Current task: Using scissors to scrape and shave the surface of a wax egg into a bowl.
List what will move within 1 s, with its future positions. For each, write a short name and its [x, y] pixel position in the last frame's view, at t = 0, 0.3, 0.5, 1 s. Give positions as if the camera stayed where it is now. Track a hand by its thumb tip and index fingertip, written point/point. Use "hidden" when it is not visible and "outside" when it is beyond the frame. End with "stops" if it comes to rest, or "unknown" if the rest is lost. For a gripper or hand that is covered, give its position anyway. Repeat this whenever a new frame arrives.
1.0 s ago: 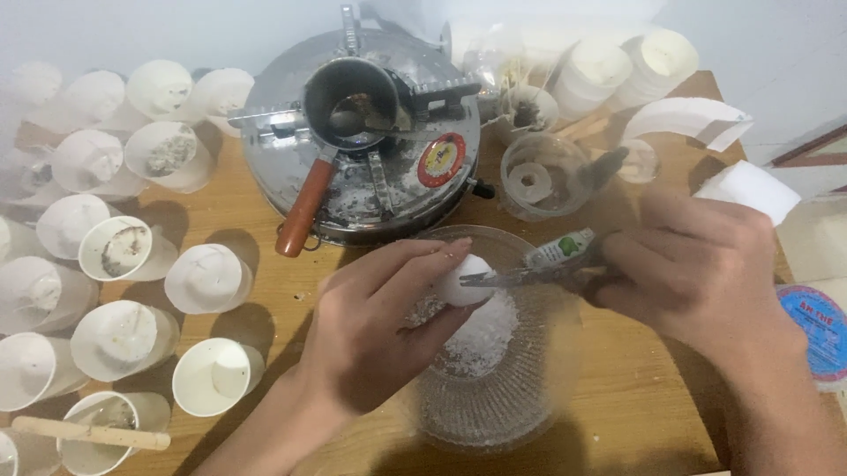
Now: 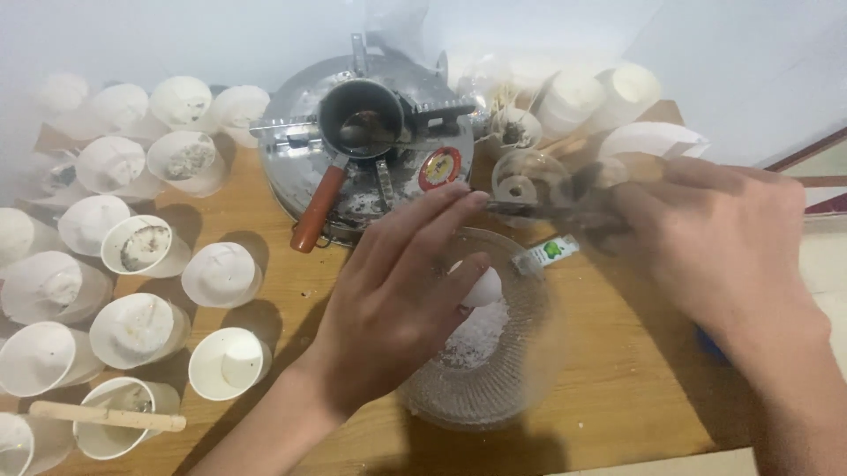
white wax egg: [478, 286] [487, 333] [495, 343] [504, 338]
black-handled scissors: [562, 214] [552, 273] [548, 289] [571, 300]
left hand: [491, 271]/[475, 267] [499, 328]/[500, 308] [507, 370]/[508, 325] [516, 380]/[515, 318]
right hand: [605, 207]/[645, 226] [617, 232]/[639, 278] [655, 248]/[653, 314] [619, 366]/[635, 352]

